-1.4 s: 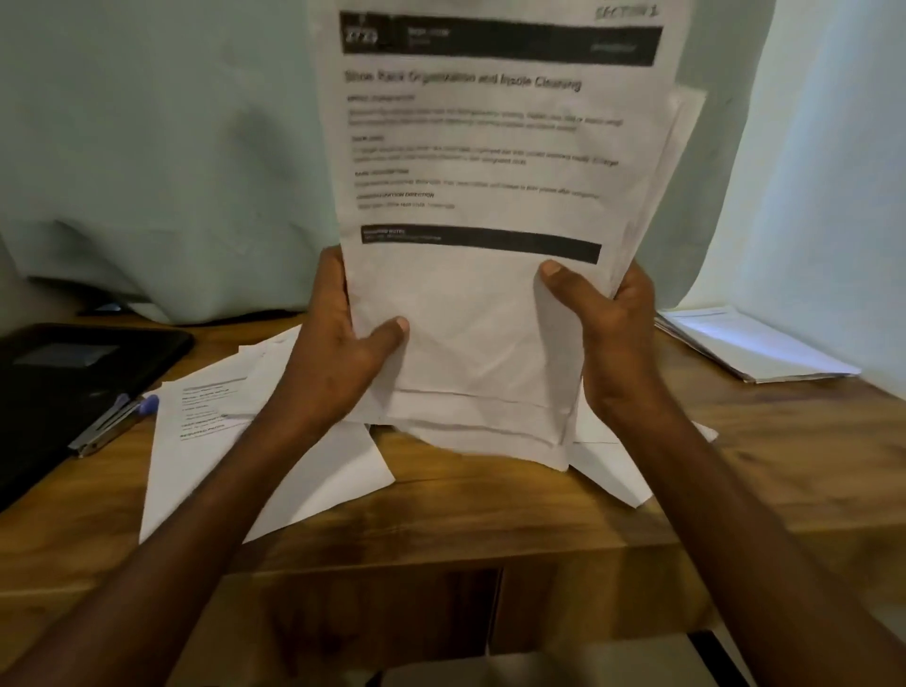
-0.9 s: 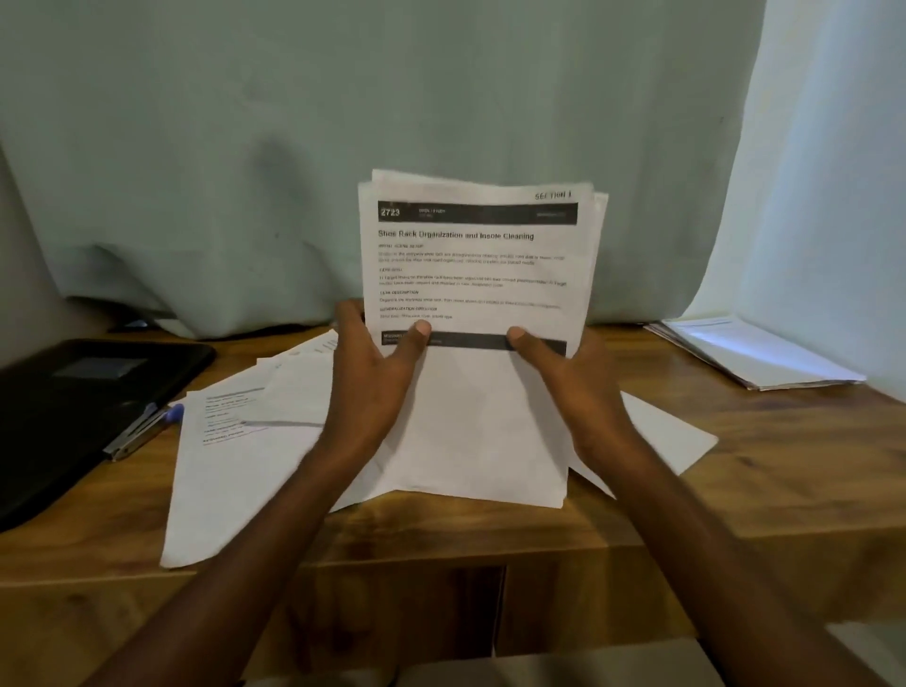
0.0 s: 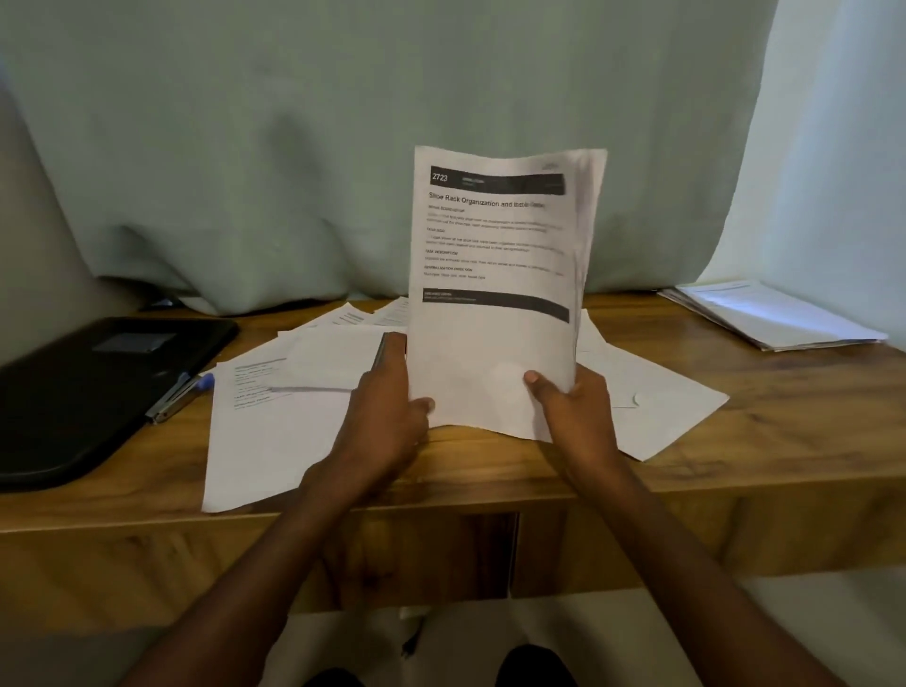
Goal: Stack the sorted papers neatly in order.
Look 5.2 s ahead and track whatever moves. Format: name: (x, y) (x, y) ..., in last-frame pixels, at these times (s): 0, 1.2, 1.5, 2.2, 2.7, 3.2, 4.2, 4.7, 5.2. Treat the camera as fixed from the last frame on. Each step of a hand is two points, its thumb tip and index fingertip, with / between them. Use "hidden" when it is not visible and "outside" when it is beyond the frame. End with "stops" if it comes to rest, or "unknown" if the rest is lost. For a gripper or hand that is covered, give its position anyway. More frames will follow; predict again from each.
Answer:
stack of printed papers with black bars: (495, 293) (510, 278) (487, 283) (456, 252) (503, 277) (761, 273) (784, 328) (774, 328) (760, 315)
left hand: (434, 397)/(416, 340) (417, 397)/(401, 377) (431, 355)/(416, 331) (433, 346)/(402, 320) (481, 354)/(454, 332) (745, 293)/(739, 325) (765, 359)/(727, 333) (774, 348)/(730, 322) (778, 349)/(734, 323)
right hand: (531, 365)/(549, 357) (542, 364)/(560, 350) (531, 368)/(553, 355) (514, 363)/(531, 342) (559, 369)/(570, 353) (804, 325)/(821, 326) (877, 338)/outside (886, 347)/outside outside

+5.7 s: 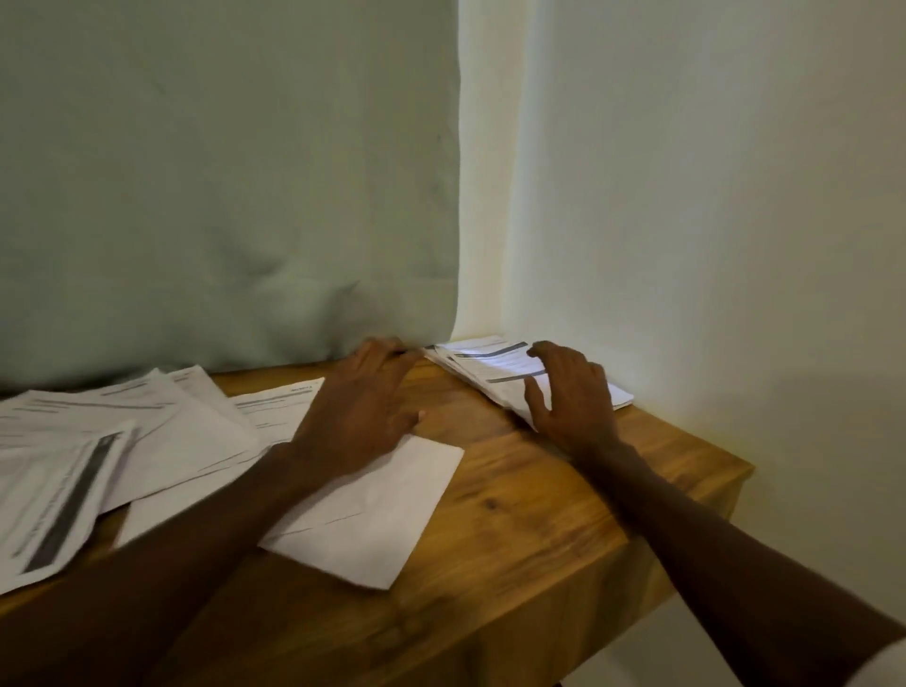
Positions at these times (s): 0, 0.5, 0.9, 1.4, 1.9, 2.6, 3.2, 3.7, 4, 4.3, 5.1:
printed sheet with two black bars: (42, 510) (42, 510) (42, 510) outside outside outside outside outside (128, 462) (83, 492) outside
printed sheet with grey header: (163, 432) (163, 432) (163, 432) (163, 432) (163, 432) (163, 432) (163, 432) (163, 432) (163, 432) outside outside
left hand: (424, 415)/(418, 352) (17, 403)/(33, 356) outside outside outside outside outside outside outside outside outside
right hand: (529, 380)/(531, 354) (179, 387)/(153, 378) outside/(5, 425) (80, 450)/(114, 418) (31, 494)/(85, 432) (71, 401)/(78, 386) (82, 372)/(86, 367) (111, 381)/(118, 371) (227, 407)/(238, 388) (156, 420)/(157, 389) (114, 452)/(124, 444)

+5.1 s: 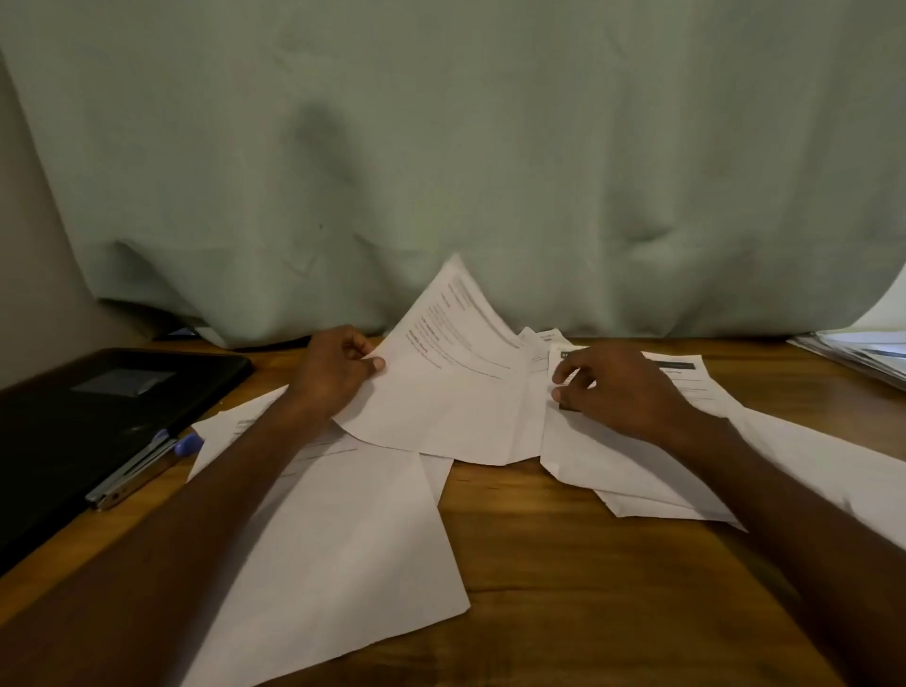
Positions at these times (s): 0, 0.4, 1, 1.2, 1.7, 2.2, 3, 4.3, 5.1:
printed sheet with grey header: (439, 380) (488, 346) (513, 424) (504, 422) (504, 422) (504, 422) (553, 436) (601, 445) (631, 442)
printed sheet with grey header: (326, 538) (326, 538) (315, 517) (328, 524) (325, 520) (317, 512) (360, 531) (363, 540) (368, 547)
printed sheet with grey header and bold headings: hidden hidden hidden hidden hidden hidden hidden (210, 438) (187, 478)
left hand: (383, 366)/(372, 364) (403, 354)/(396, 350) (288, 448)/(288, 401) (309, 454)/(312, 394) (315, 435)/(311, 397) (324, 387)/(311, 375) (377, 405)/(344, 398) (435, 420)/(430, 382) (456, 408)/(423, 401)
right hand: (552, 394)/(557, 389) (560, 362)/(611, 325) (589, 382)/(612, 333) (557, 370)/(565, 335) (458, 468)/(441, 437) (455, 469)/(443, 438) (471, 423)/(472, 404) (496, 402)/(500, 387) (519, 399)/(515, 387)

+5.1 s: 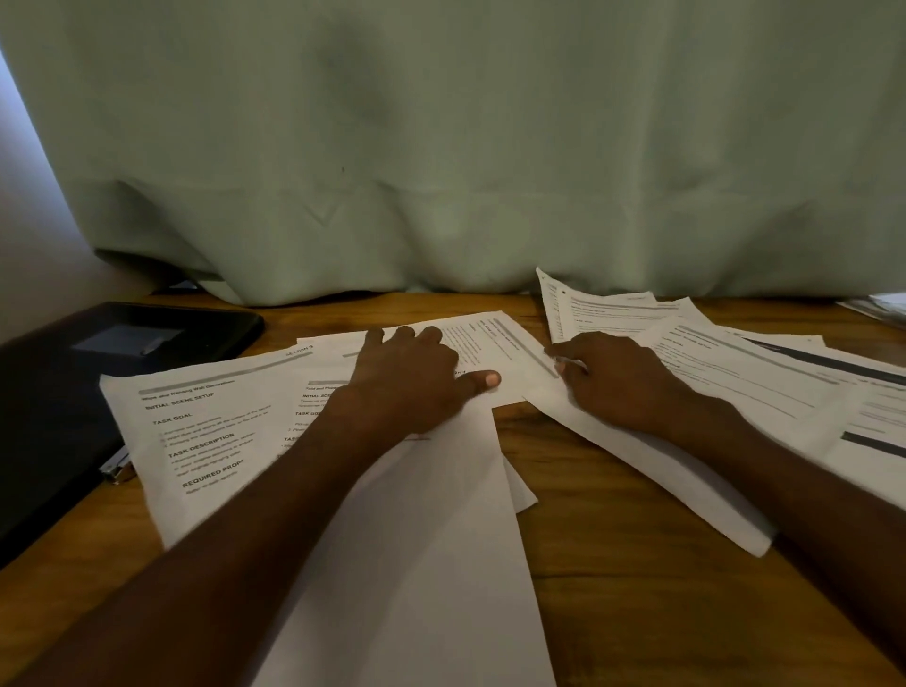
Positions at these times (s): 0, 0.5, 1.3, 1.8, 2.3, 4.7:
printed sheet with two black bars: (866, 432) (866, 432) (866, 432) (866, 432) (898, 407) (495, 368)
printed sheet with grey header: (708, 418) (707, 409) (706, 405) (610, 366) (522, 393) (466, 440)
printed sheet with grey header: (411, 524) (407, 525) (399, 508) stops
creased printed sheet with grey header: (728, 493) (728, 493) (728, 493) (728, 493) (728, 493) outside
printed sheet with grey header and bold headings: (212, 453) (236, 413) stops
left hand: (494, 373)/(452, 364) (475, 375)/(432, 360) (611, 355)/(536, 369) (503, 308)/(483, 284) (530, 314)/(504, 323) (467, 307)/(440, 284)
right hand: (558, 363)/(551, 350) (584, 365)/(562, 346) (674, 357)/(681, 350) (717, 345)/(718, 340) (638, 357)/(679, 335) outside

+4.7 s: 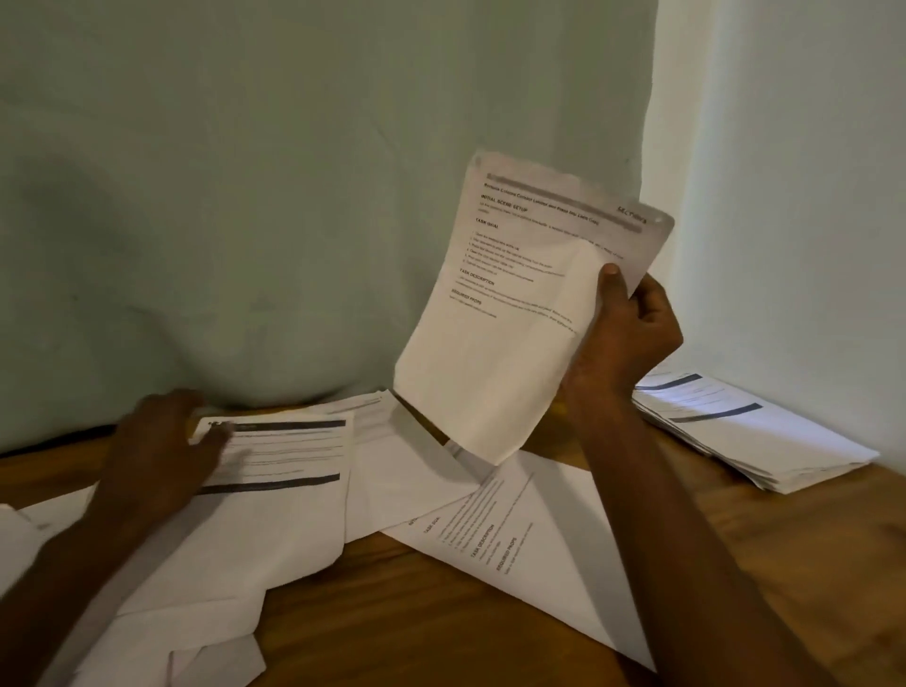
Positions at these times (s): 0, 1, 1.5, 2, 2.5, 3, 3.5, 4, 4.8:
printed sheet with two black bars: (248, 503) (285, 505) (265, 512) (325, 470) (389, 365) (374, 380) hidden hidden hidden
printed sheet with grey header: (184, 619) (184, 619) (184, 619) (184, 619) (184, 619) (184, 619) (184, 619) (91, 576) (248, 489)
creased printed sheet with grey header: (524, 297) (167, 399) (76, 446) (137, 437) (157, 427) (235, 436) (198, 409) outside outside
left hand: (225, 436)/(196, 413) (115, 375)/(108, 369) (8, 429)/outside (72, 417)/(68, 409) (90, 396)/(105, 361) (186, 404)/(186, 381) (169, 382)/(166, 363) outside outside
right hand: (609, 269)/(612, 267) (423, 374)/(421, 369) (288, 471)/(356, 481) (371, 432)/(381, 431) (445, 377)/(449, 365) (393, 393)/(398, 371) (336, 413)/(322, 410) outside/(139, 528) (240, 548)/(279, 517)

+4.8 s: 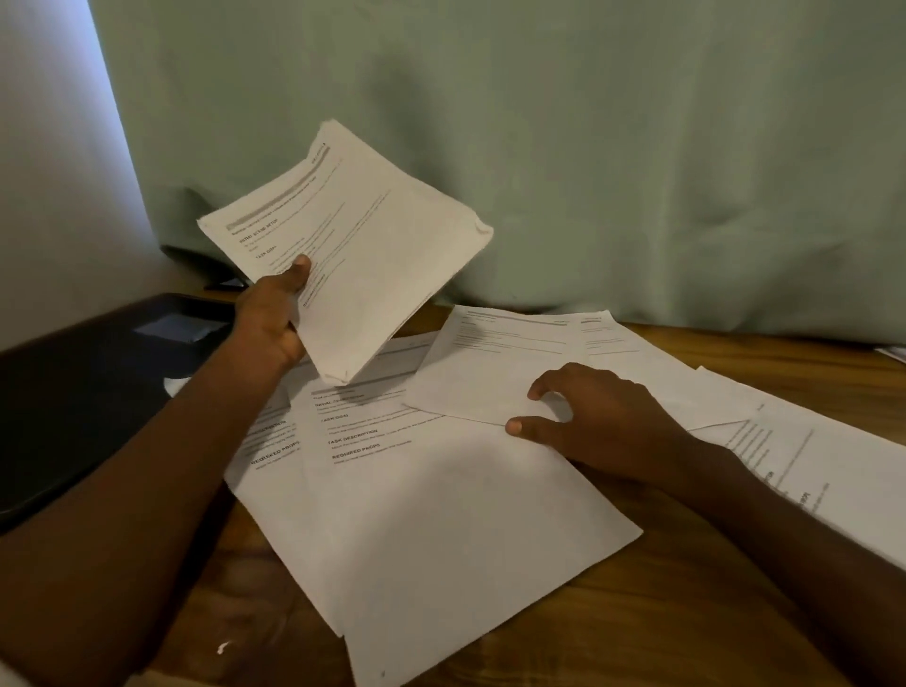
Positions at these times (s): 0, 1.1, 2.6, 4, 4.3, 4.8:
printed sheet with two black bars: hidden (445, 212) (491, 268) (646, 222) (659, 237) (667, 241)
printed sheet with grey header: (517, 368) (599, 374) hidden hidden hidden hidden
printed sheet with grey header: (439, 510) (453, 511) (566, 398) (692, 198) (709, 167) hidden
creased printed sheet with grey header: (347, 248) (361, 261) (381, 281) (497, 237) (505, 260) (519, 277)
left hand: (316, 264)/(319, 254) (315, 260)/(322, 245) (325, 246)/(319, 216) (467, 294)/(462, 256) (415, 224)/(427, 211) (464, 287)/(465, 262)
right hand: (508, 415)/(529, 402) (450, 458)/(503, 398) (609, 328)/(599, 326) (604, 290)/(620, 255) (615, 275)/(623, 248) (580, 316)/(579, 281)

